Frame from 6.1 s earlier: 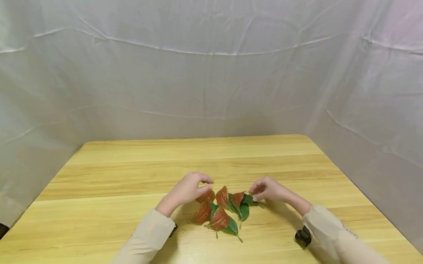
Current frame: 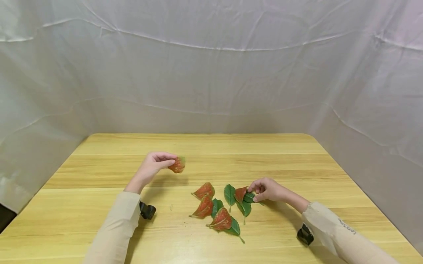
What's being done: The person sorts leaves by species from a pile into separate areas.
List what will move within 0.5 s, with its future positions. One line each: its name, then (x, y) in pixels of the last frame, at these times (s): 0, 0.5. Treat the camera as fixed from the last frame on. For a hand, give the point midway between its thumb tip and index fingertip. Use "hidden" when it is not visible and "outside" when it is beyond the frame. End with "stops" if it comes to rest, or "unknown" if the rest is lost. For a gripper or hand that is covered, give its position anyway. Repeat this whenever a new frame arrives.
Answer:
red leaf: (176, 164) (162, 156)
left hand: (177, 160) (163, 151)

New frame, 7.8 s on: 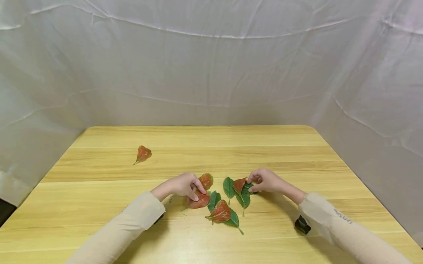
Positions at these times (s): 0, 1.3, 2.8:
green leaf: (249, 188) (254, 174) hidden
right hand: (250, 187) (257, 172) unknown

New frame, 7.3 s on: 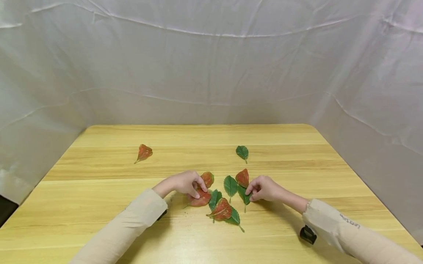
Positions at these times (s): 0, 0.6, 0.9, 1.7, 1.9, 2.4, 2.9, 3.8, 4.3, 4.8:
red leaf: (222, 210) (222, 210) (222, 210) (223, 213) (221, 210) (216, 201) (209, 188) (192, 171) (180, 163) (171, 158)
left hand: (204, 195) (208, 188) (216, 194) (224, 208) (225, 206) (218, 197) (210, 184) (190, 166) (179, 160) (169, 155)

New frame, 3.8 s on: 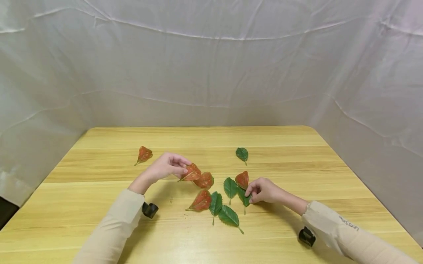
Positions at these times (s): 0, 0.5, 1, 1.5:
red leaf: (192, 172) (180, 165) (170, 159) hidden
left hand: (190, 168) (179, 162) (169, 156) unknown

